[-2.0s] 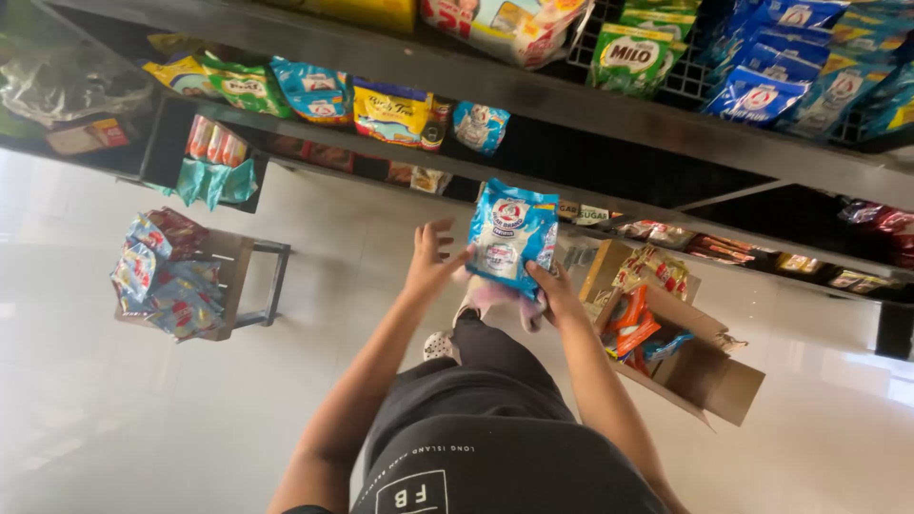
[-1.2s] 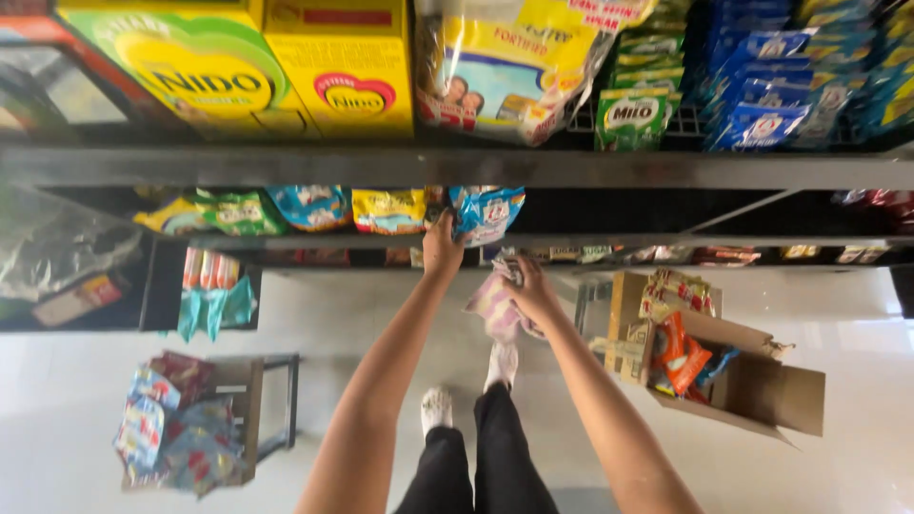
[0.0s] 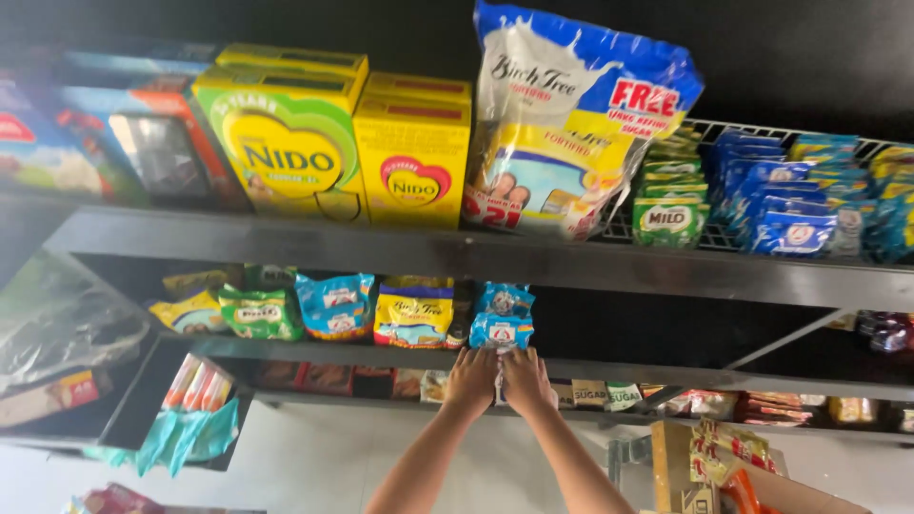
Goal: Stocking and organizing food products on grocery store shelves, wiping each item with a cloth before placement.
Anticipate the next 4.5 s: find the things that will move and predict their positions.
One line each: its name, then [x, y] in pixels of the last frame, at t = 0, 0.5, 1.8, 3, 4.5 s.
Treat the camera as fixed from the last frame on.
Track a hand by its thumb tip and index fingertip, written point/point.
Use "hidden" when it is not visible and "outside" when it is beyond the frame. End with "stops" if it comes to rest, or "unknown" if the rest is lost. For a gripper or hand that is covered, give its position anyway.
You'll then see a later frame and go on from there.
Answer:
blue Bear Brand milk pouch: [501, 331] [497, 330] [571, 333] stops
pink and white cloth: [501, 377] [499, 398] outside outside outside
blue Bear Brand milk pouch: [782, 506] [782, 506] [782, 506] outside [707, 440]
left hand: [497, 364]/[494, 354] [494, 358]/[490, 352] outside/[642, 513] outside [710, 485]/[665, 451]
right hand: [507, 375]/[503, 363] [503, 367]/[496, 349] outside outside outside/[743, 487]

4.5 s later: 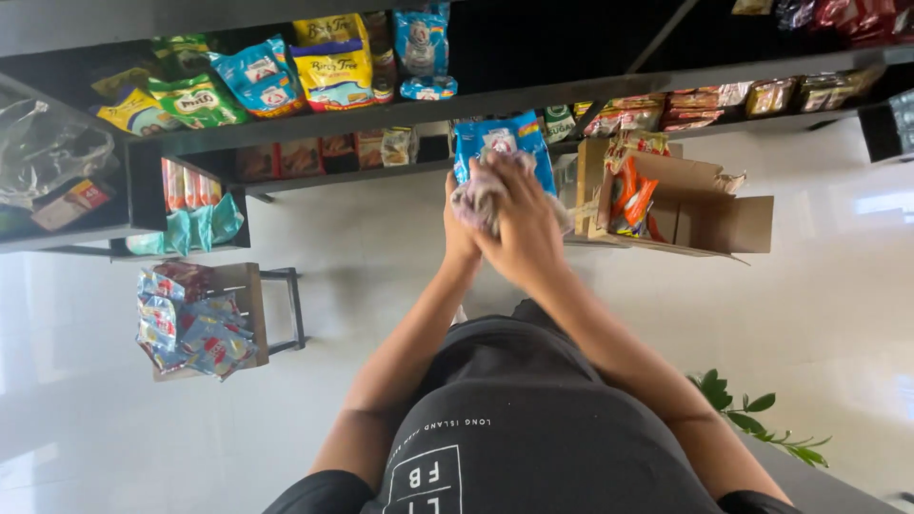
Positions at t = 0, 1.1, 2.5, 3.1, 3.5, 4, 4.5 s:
pink and white cloth: [483, 194] [493, 160] [523, 169] [531, 165] [562, 148] [443, 204] [451, 201]
blue Bear Brand milk pouch: [503, 151] [475, 202] [465, 208] [459, 247] [490, 243] [440, 176] [435, 186]
left hand: [481, 179]/[464, 166] [467, 197]/[463, 179] [438, 192]/[437, 187] [466, 223]/[502, 223] [491, 276]/[480, 218] [448, 227]/[463, 224] [444, 212]/[472, 218]
right hand: [460, 213]/[471, 161] [475, 173]/[489, 139] [472, 190]/[501, 172] [492, 211]/[512, 174] [522, 158]/[554, 140] [431, 234]/[446, 177] [448, 217]/[452, 171]

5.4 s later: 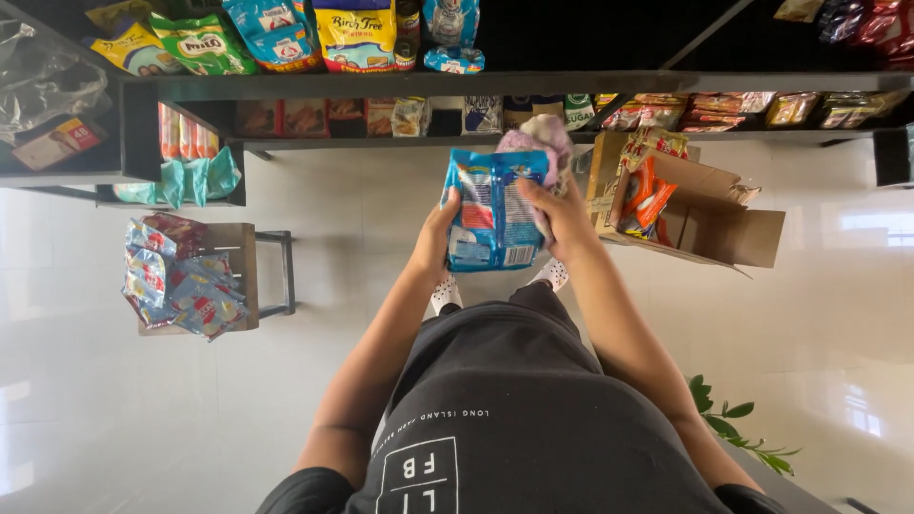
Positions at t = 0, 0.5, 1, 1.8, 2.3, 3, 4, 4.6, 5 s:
pink and white cloth: [540, 144] [562, 155] [469, 211] [627, 182] [663, 210] [705, 185] [659, 223] stops
blue Bear Brand milk pouch: [494, 210] [500, 203] [461, 161] [570, 215] [655, 243] [649, 194] [498, 173] [434, 126] [432, 90]
left hand: [451, 190]/[470, 199] [540, 240]/[480, 167] [442, 183]/[481, 185] [586, 220]/[544, 190] [643, 239]/[647, 206] [644, 203]/[617, 170] [492, 171]/[473, 163] [409, 124]/[395, 112] [414, 76]/[398, 75]
right hand: [512, 182]/[526, 157] [531, 154]/[559, 132] [456, 259]/[454, 198] [620, 171]/[616, 177] [688, 186]/[712, 182] [718, 181]/[765, 157] [504, 191]/[509, 170] [444, 140]/[458, 141] [450, 96]/[455, 95]

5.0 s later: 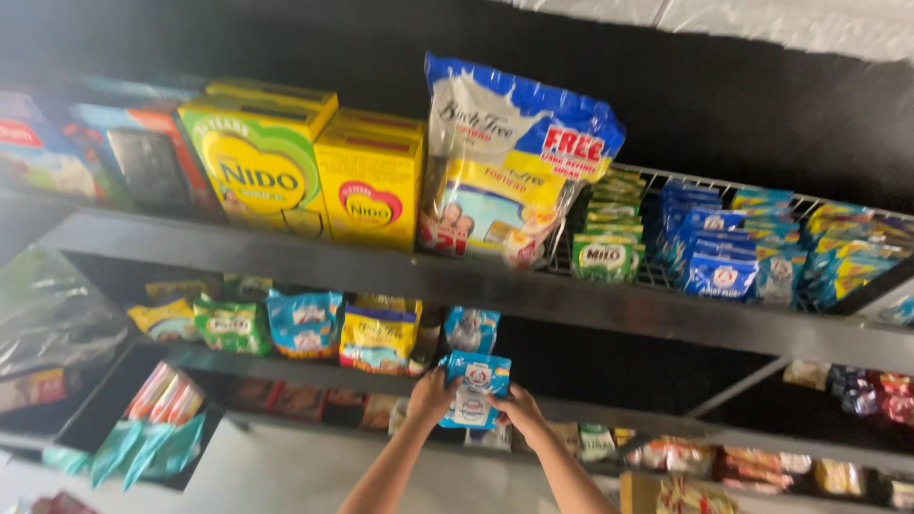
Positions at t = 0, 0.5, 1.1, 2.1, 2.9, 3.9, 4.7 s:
blue Bear Brand milk pouch: [473, 391] [477, 323] stops
left hand: [459, 377]/[444, 371] [463, 344]/[441, 319] [462, 347]/[444, 325] [478, 441]/[471, 420] outside outside outside
right hand: [489, 400]/[493, 397] [487, 325]/[497, 331] [472, 350]/[504, 322] [485, 422]/[486, 411] outside outside outside

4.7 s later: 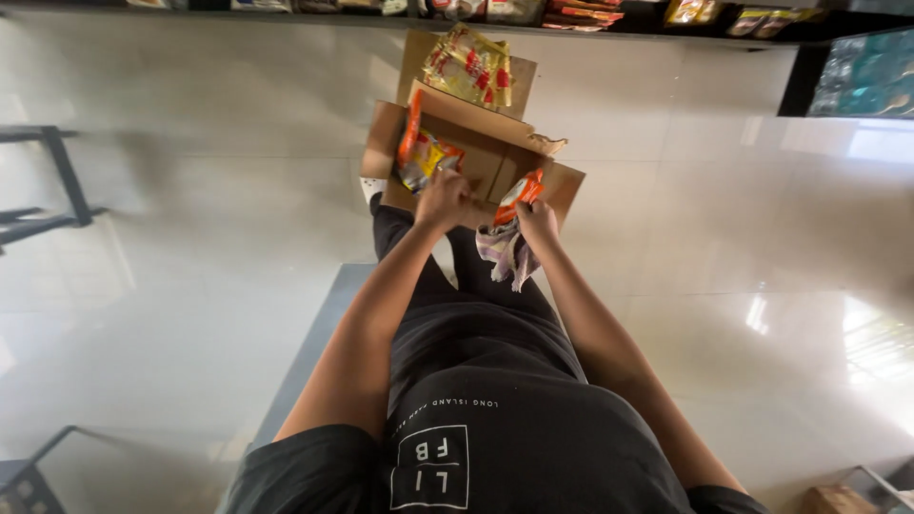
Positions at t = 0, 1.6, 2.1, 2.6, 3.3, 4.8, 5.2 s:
pink and white cloth: [507, 253] [455, 204] [456, 159] [628, 117] [534, 195] [526, 181] [549, 172]
orange snack packet: [520, 197] [498, 179] stops
yellow Birch Tree milk pouch: [426, 163] [376, 190] [383, 177] [487, 154] [556, 132] [452, 186] [467, 170]
left hand: [470, 198]/[465, 193] [407, 291]/[313, 190] [389, 212]/[320, 156] [493, 171]/[424, 109] [519, 188]/[508, 121] [440, 209]/[399, 152] [451, 181]/[418, 163]
right hand: [515, 205]/[523, 217] [392, 165]/[407, 106] [380, 196]/[419, 87] [674, 115]/[669, 53] [533, 189]/[551, 139] [488, 194]/[514, 144] [529, 163]/[526, 141]

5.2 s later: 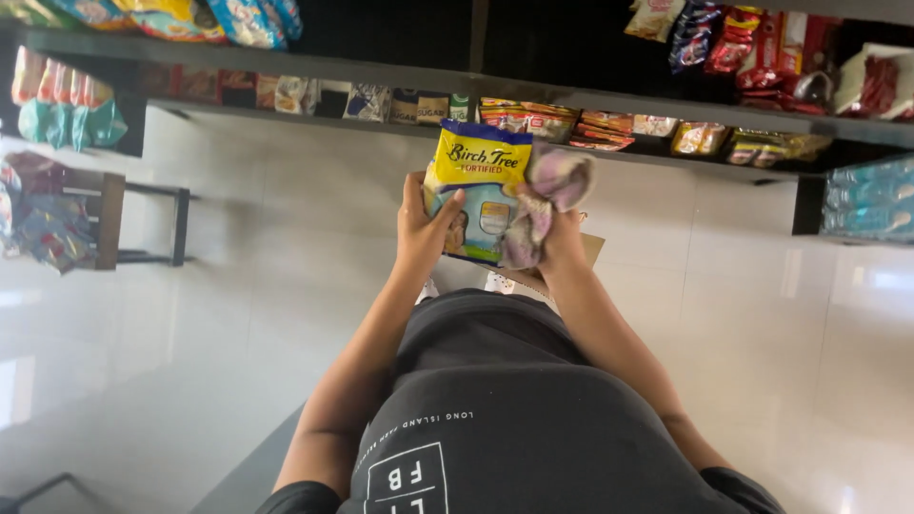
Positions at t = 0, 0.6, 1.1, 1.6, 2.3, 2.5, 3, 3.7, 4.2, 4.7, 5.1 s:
pink and white cloth: [547, 200] [516, 167] [451, 127] [236, 207] [170, 200] [129, 242] [39, 347] outside outside outside outside
yellow Birch Tree milk pouch: [480, 191] [476, 260] [387, 201] [213, 156] [160, 243] [131, 289] [36, 421] [57, 474] outside outside [15, 462]
left hand: [465, 195]/[442, 183] [462, 236]/[456, 195] [399, 245]/[376, 190] [219, 186]/[225, 167] [131, 262]/[153, 247] [99, 301]/[125, 294] outside/[26, 428] [38, 439]/[65, 415] outside outside [4, 468]/[28, 468]
right hand: [526, 184]/[527, 173] [541, 167]/[484, 170] [426, 147]/[454, 100] [233, 196]/[191, 157] [140, 220]/[164, 199] [101, 273]/[121, 248] [41, 355]/[11, 337] outside outside outside outside

